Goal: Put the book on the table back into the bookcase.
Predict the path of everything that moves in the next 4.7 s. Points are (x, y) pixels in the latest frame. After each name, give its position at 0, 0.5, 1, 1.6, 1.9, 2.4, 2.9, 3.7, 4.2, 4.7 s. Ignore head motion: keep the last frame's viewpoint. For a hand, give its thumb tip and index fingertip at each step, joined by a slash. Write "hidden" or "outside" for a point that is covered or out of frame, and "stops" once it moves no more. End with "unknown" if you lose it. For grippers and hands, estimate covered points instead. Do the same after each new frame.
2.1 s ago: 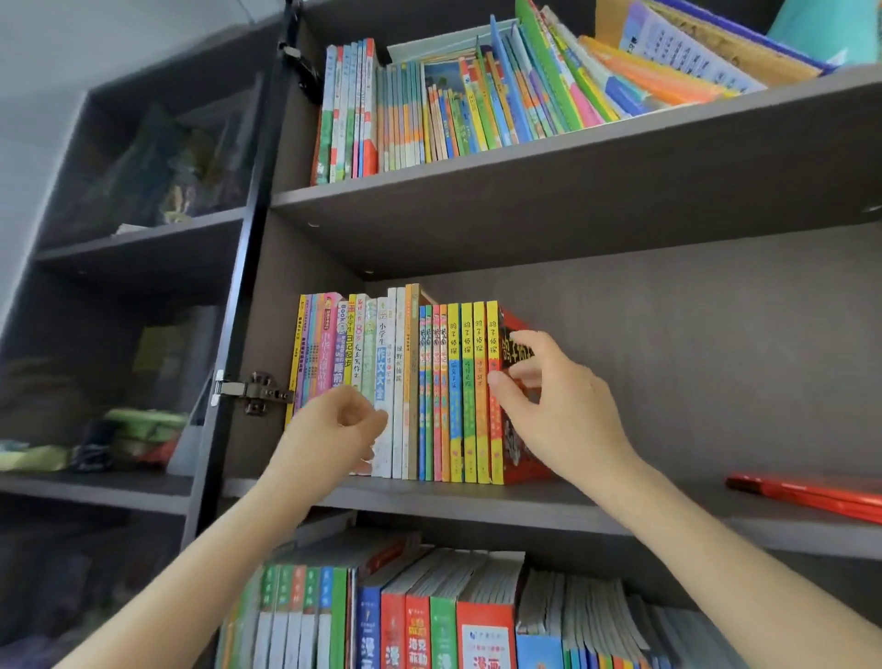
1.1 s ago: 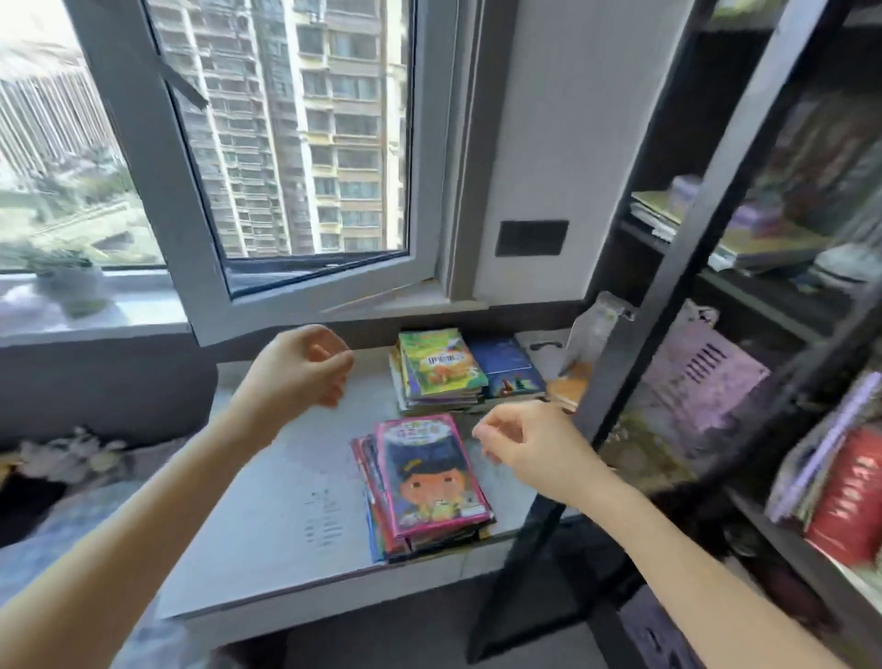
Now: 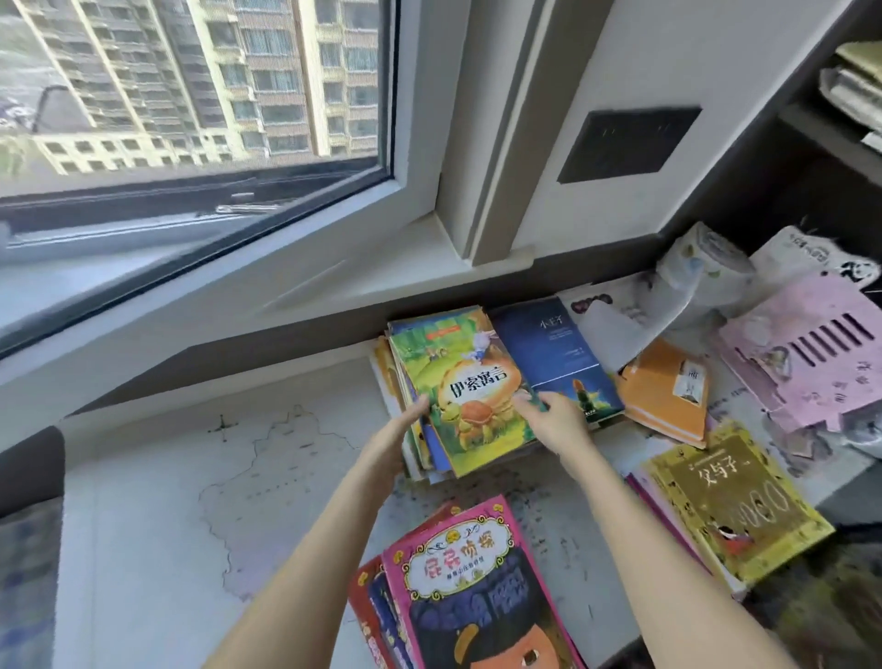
green Aesop's Fables book with a tortoise: (466, 389) (462, 387) (441, 404) (247, 517) (230, 511) stops
stack of books with dark blue Little Prince cover: (555, 361) (555, 361) (555, 361) (555, 361) (555, 361) (555, 361) (534, 370) (488, 392) (488, 392) (514, 395)
blue Andersen's Fairy Tales book: (434, 444) (432, 441) (392, 459) (183, 604) (184, 442) stops
left hand: (438, 391)/(422, 419) (439, 390)/(436, 412) (411, 417)/(406, 422) (195, 560)/(206, 559) (191, 501)/(164, 490) (495, 391)/(495, 404) (545, 384)/(529, 389) (483, 399)/(471, 410) (470, 413)/(463, 401) (501, 397)/(486, 362)
right hand: (515, 395)/(522, 411) (499, 398)/(503, 412) (470, 423)/(479, 429) (282, 536)/(313, 519) (364, 467)/(378, 458) (588, 372)/(601, 382) (553, 368)/(578, 376) (579, 382)/(595, 381) (547, 363)/(545, 394) (527, 410)/(547, 369)

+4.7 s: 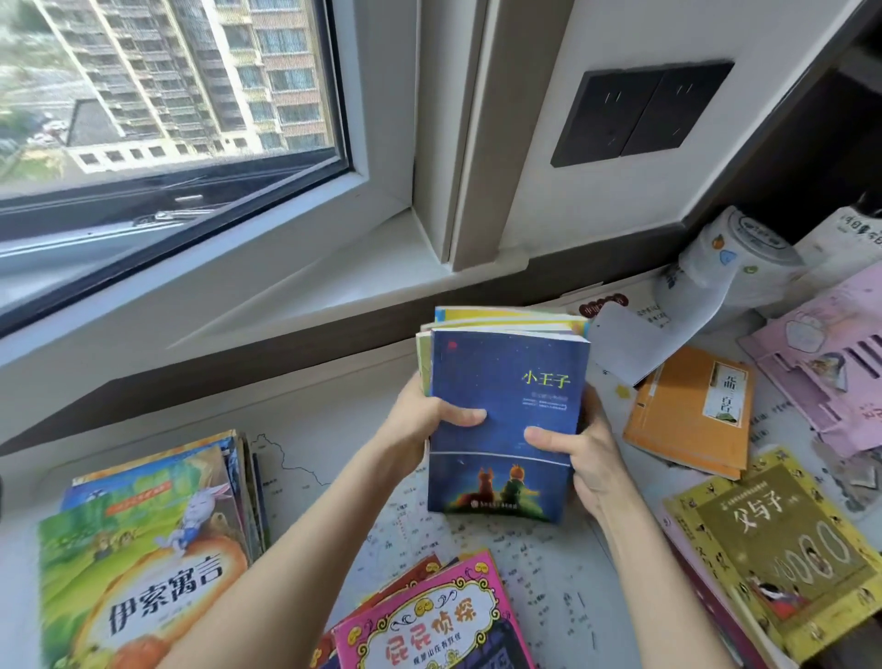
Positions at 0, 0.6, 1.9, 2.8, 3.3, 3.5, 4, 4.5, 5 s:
stack of books with dark blue Little Prince cover: (504, 421) (485, 429) (485, 415) hidden hidden hidden hidden hidden hidden
left hand: (486, 427)/(472, 381) (429, 470)/(416, 363) (434, 457)/(390, 341) unknown
right hand: (520, 440)/(546, 389) (514, 488)/(555, 371) (494, 461)/(549, 335) unknown

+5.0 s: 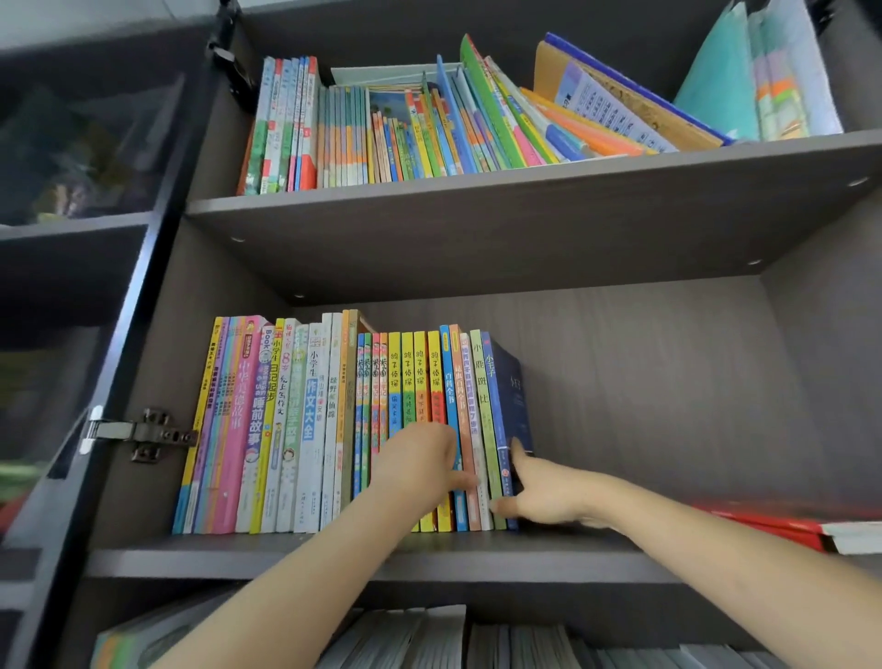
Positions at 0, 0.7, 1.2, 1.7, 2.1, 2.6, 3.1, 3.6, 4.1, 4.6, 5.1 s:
stack of books with dark blue Little Prince cover: (482, 428) (492, 430) (509, 429) (500, 478) (473, 385) (473, 385) (473, 385) (473, 385) hidden hidden hidden
white time-management book with purple title: (477, 428) (478, 423) (496, 427) (505, 300) (538, 419) (516, 420) (536, 432) (536, 432) hidden hidden hidden
left hand: (480, 471)/(450, 463) (484, 399)/(472, 359) (491, 391)/(478, 399) (462, 261)/(454, 278) (530, 390)/(518, 399) (494, 430)/(487, 435) (432, 415)/(424, 433) unknown
right hand: (483, 508)/(502, 431) (483, 433)/(485, 398) (502, 432)/(494, 413) (510, 419)/(498, 398) (559, 404)/(545, 413) (496, 490)/(501, 421) (541, 384)/(552, 352) unknown

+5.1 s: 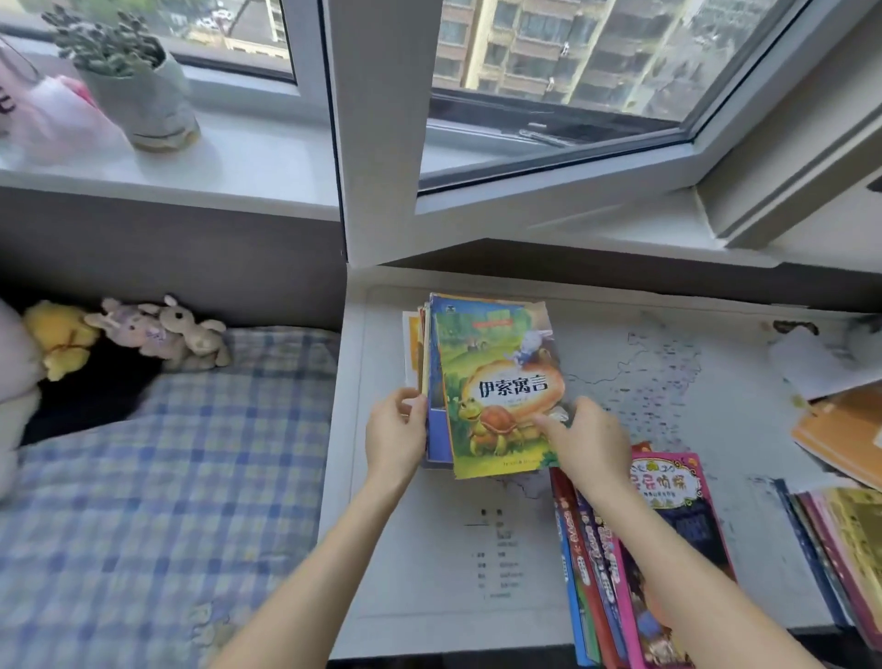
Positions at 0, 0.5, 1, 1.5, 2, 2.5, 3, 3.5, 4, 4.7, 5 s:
green Aesop's Fables book with a tortoise: (504, 390) (590, 561) (427, 597) hidden hidden hidden hidden hidden hidden hidden hidden
blue Andersen's Fairy Tales book: (438, 421) (480, 383) (389, 420) (408, 568) (411, 587) (355, 648) stops
yellow-green Ancient Chinese Fables book: hidden hidden (491, 377) (491, 377) (485, 374) (398, 552) (417, 605) (430, 583) stops
yellow Big Head Son cartoon book: hidden hidden hidden hidden hidden (488, 408) (487, 401) (484, 433) (498, 436) (595, 382) (645, 358)
white and blue reading guide booklet: hidden hidden hidden hidden hidden hidden hidden (491, 509) (502, 513) (483, 412) (500, 375)
left hand: (419, 392)/(423, 393) (429, 407)/(414, 427) (334, 465)/(342, 476) (365, 646)/(367, 625) (377, 600)/(358, 647) (326, 500)/(323, 525) (437, 422)/(421, 442) (456, 471)/(442, 475) (453, 469)/(460, 480) (422, 427)/(435, 440) (440, 392)/(456, 395)
right hand: (537, 407)/(569, 419) (641, 537)/(632, 535) (475, 622)/(472, 608) (527, 408)/(547, 429) (525, 404)/(554, 428) (483, 571)/(504, 585) (478, 611)/(499, 621) (537, 455)/(525, 478) (525, 448)/(515, 461) (618, 388)/(616, 399) (669, 367)/(676, 381)

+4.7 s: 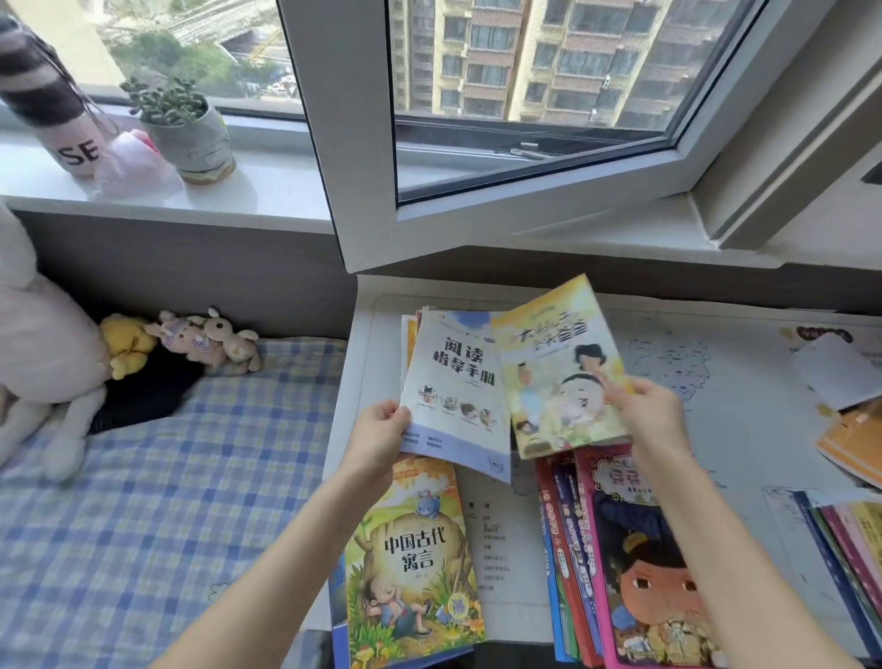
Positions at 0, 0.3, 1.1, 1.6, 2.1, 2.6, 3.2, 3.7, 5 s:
yellow Big Head Son cartoon book: (565, 367) (635, 354) (620, 426) (620, 426) hidden hidden hidden hidden hidden
white and blue reading guide booklet: (456, 393) (472, 359) (595, 351) (606, 370) hidden hidden hidden hidden hidden
book with rocky mountain landscape cover: (468, 332) (468, 332) (468, 332) (494, 361) (605, 346) (597, 357) stops
Krylov's Fables book with a fox: hidden hidden hidden hidden (472, 376) (492, 373) (429, 461) (399, 560) (400, 533)
green Pinocchio book: hidden hidden hidden hidden hidden (480, 323) (480, 323) (463, 374) (484, 372)
left hand: (406, 410)/(416, 420) (422, 378)/(434, 379) (463, 373)/(460, 371) (426, 395)/(421, 366) (431, 396)/(414, 379) (439, 402)/(439, 394) (341, 378)/(376, 411) (340, 493)/(325, 509) (441, 384)/(454, 384)
right hand: (593, 376)/(592, 388) (661, 364)/(673, 380) (635, 367)/(638, 352) (500, 395)/(530, 407) (641, 378)/(639, 375) (519, 376)/(536, 380) (468, 482)/(463, 463) (485, 412)/(516, 420) (609, 379)/(603, 385)

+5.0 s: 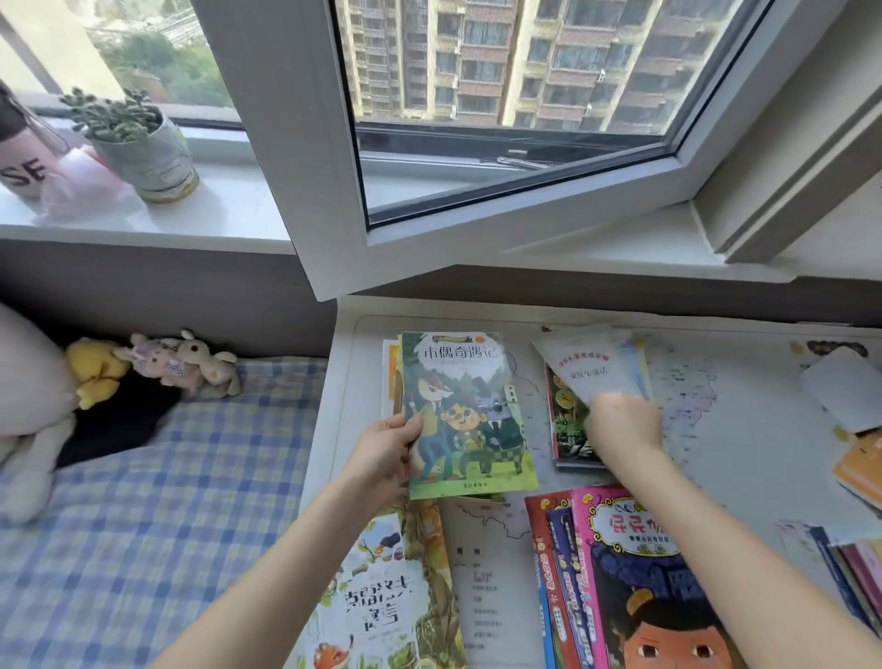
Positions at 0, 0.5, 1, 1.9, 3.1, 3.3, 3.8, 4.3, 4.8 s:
green Pinocchio book: (467, 414) (571, 383) (584, 393) (584, 393) hidden hidden hidden hidden hidden
thin pale booklet with red title: (593, 366) (633, 382) (633, 382) (633, 382) hidden hidden hidden hidden hidden
cream and yellow Magic Brush Ma Liang book: hidden (452, 412) (464, 411) (366, 607) (370, 593) stops
white and orange Grimm's Fairy Tales book: (391, 375) (391, 375) (391, 375) (391, 375) (587, 375) (594, 383) (592, 386) (572, 392) (595, 402)
light blue Seven-Color Flower book with a ladybug: hidden hidden hidden hidden (449, 416) (450, 416) (452, 403) (369, 578) (367, 583)
left hand: (422, 421)/(437, 421) (427, 410)/(427, 412) (388, 450)/(407, 423) (288, 530)/(298, 547) (404, 426)/(384, 404) (423, 426)/(395, 420) (421, 386)/(422, 385) (315, 590)/(313, 595) (362, 451)/(362, 428)
right hand: (608, 411)/(601, 415) (605, 399)/(598, 389) (480, 425)/(506, 432) (406, 590)/(428, 612) (625, 401)/(631, 398) (631, 410)/(637, 404) (631, 409)/(632, 403) (613, 425)/(611, 418) (496, 423)/(503, 425)

